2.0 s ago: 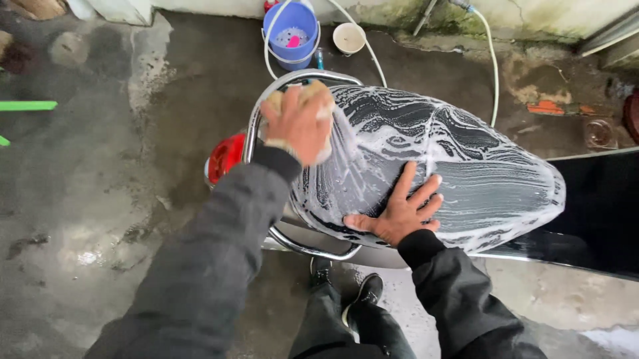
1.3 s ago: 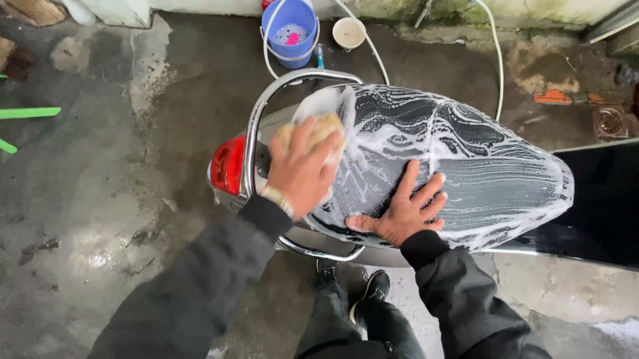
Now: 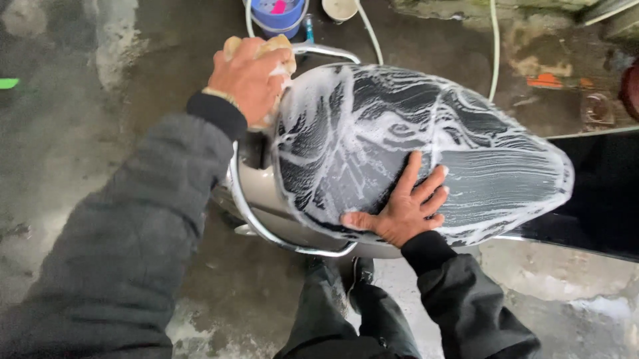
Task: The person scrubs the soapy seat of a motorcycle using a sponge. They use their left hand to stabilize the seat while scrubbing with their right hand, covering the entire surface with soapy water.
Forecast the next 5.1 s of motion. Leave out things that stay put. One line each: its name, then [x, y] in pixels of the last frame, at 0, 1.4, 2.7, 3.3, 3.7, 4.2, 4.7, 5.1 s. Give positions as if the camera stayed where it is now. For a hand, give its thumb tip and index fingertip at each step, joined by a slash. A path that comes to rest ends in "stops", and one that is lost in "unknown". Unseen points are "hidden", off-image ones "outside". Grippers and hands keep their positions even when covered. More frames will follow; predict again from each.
soapy yellow sponge: [260, 68] [353, 212] [444, 212] [483, 213] [509, 214] [470, 244] [540, 212] [571, 190]
left hand: [277, 78]/[288, 57] [377, 211]/[375, 186] [462, 246]/[469, 208] [472, 246]/[463, 192] [471, 235]/[424, 194] [492, 212]/[435, 179] [497, 213]/[446, 171] [516, 213]/[451, 166]
right hand: [339, 219]/[419, 155] [447, 246]/[486, 167] [497, 254]/[513, 186] [483, 230]/[487, 200] [500, 230]/[521, 201] [464, 266]/[483, 238] [526, 224]/[568, 208] [555, 201]/[597, 186]

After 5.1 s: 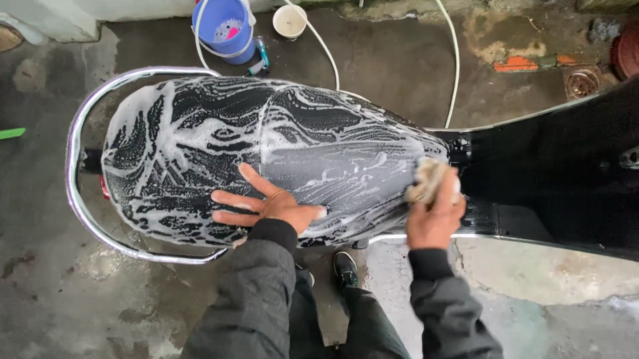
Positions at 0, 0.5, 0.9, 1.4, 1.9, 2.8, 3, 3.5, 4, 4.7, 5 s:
soapy yellow sponge: [431, 182] [419, 167] [413, 156] [411, 150] [381, 169] [395, 147] [376, 127] [361, 102] [340, 124] [408, 136] [377, 128]
left hand: [325, 210]/[237, 168] [329, 196]/[237, 166] [331, 195]/[237, 164] [327, 202]/[236, 164] [326, 194]/[220, 155] [319, 195]/[234, 171] [319, 187]/[230, 168] [323, 193]/[235, 162] [300, 171]/[241, 170] [291, 163]/[212, 157] [289, 163]/[212, 156]
right hand: [422, 195]/[451, 175] [406, 182]/[429, 151] [396, 167]/[417, 133] [395, 157]/[409, 131] [360, 204]/[393, 144] [376, 155]/[393, 119] [365, 137]/[380, 106] [343, 112]/[362, 84] [340, 142]/[335, 102] [398, 148]/[413, 116] [373, 146]/[376, 108]

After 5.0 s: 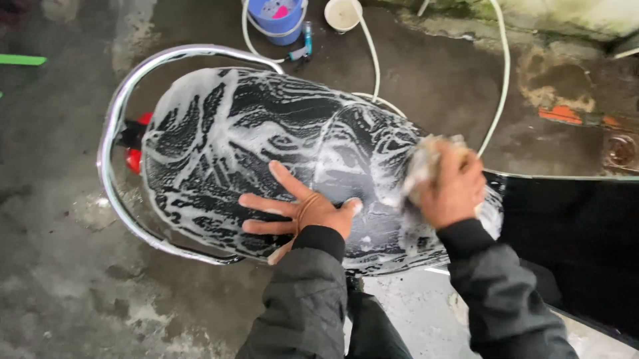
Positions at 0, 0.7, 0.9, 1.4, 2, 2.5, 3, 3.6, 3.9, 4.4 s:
soapy yellow sponge: [435, 168] [373, 108] [359, 90] [257, 82] [235, 75] [358, 98] [442, 145] [504, 186] [509, 204] [483, 254]
left hand: [349, 195]/[268, 169] [342, 186]/[265, 166] [346, 184]/[266, 164] [301, 178]/[257, 168] [282, 211]/[273, 170] [359, 192]/[266, 169] [351, 190]/[264, 166] [350, 192]/[266, 169] [351, 192]/[267, 169] [359, 194]/[268, 173]
right hand: [425, 184]/[441, 147] [367, 122]/[373, 80] [350, 104]/[362, 67] [252, 111]/[235, 67] [218, 95]/[227, 43] [344, 115]/[357, 79] [432, 156]/[449, 130] [492, 188]/[517, 176] [501, 201]/[534, 194] [490, 256]/[510, 259]

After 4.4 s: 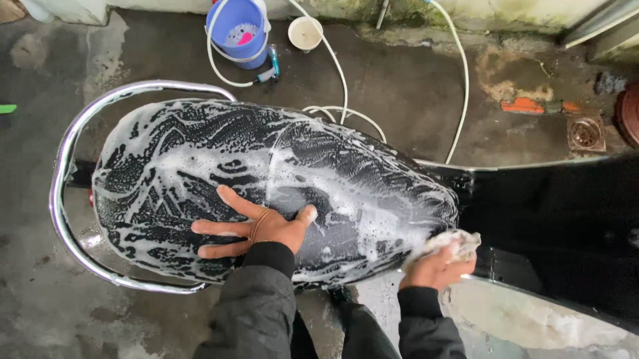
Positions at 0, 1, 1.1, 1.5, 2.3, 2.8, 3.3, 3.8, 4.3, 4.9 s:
soapy yellow sponge: [446, 250] [428, 188] [412, 189] [353, 182] [287, 141] [200, 121] [124, 155] [233, 115] [338, 138] [436, 183]
left hand: [311, 207]/[218, 198] [309, 211]/[215, 194] [311, 212]/[214, 195] [306, 213]/[211, 195] [296, 212]/[211, 194] [242, 198]/[213, 185] [273, 194]/[225, 191] [312, 204]/[230, 197] [314, 212]/[220, 191] [308, 212]/[213, 194]
right hand: [452, 252]/[472, 252] [419, 194]/[439, 174] [403, 193]/[418, 166] [333, 210]/[331, 170] [283, 151]/[273, 126] [187, 141]/[166, 114] [182, 196]/[187, 186] [233, 136]/[217, 108] [339, 149]/[346, 128] [422, 187]/[433, 162]

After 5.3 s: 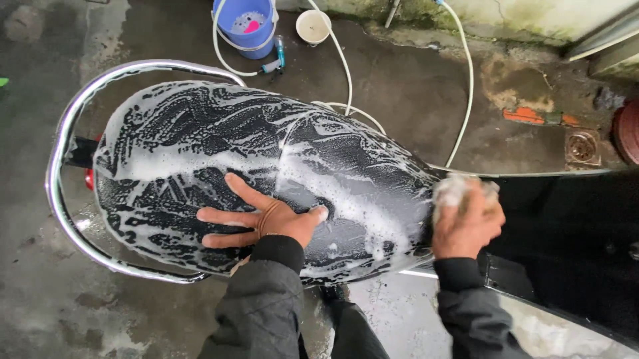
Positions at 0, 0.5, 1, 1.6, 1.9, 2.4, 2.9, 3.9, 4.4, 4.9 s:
soapy yellow sponge: [463, 199] [444, 250] [438, 251] [344, 218] [346, 219] [320, 241] [308, 250] [324, 250] [329, 269] [232, 258]
left hand: [317, 206]/[216, 180] [323, 208]/[222, 187] [326, 207]/[220, 184] [311, 204]/[218, 187] [293, 235]/[263, 203] [339, 263]/[317, 221] [314, 266]/[328, 234] [346, 268]/[354, 242] [339, 289]/[358, 269] [277, 257]/[246, 234]
right hand: [441, 202]/[464, 186] [447, 248]/[458, 243] [449, 238]/[469, 248] [339, 240]/[341, 206] [328, 237]/[356, 200] [379, 248]/[391, 200] [390, 256]/[396, 194] stops

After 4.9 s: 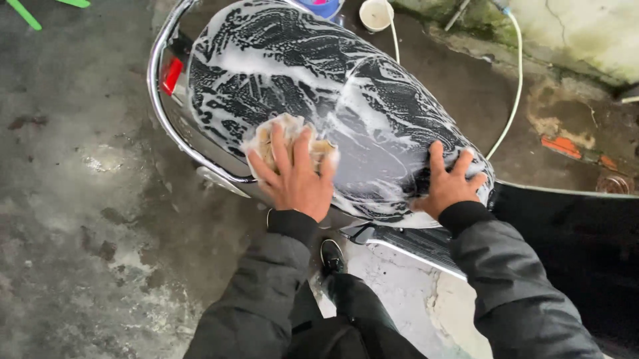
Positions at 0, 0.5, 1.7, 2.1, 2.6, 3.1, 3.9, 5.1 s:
soapy yellow sponge: [290, 152] [253, 126] [200, 52] [260, 84] [290, 78] [227, 12] [247, 115] [253, 95]
left hand: [326, 162]/[307, 134] [278, 141]/[275, 117] [231, 72]/[228, 40] [274, 100]/[284, 71] [305, 94]/[318, 70] [248, 29]/outside [256, 134]/[272, 108] [263, 102]/[280, 89]
right hand: [414, 203]/[442, 144] [412, 206]/[444, 144] [376, 178]/[441, 145] stops

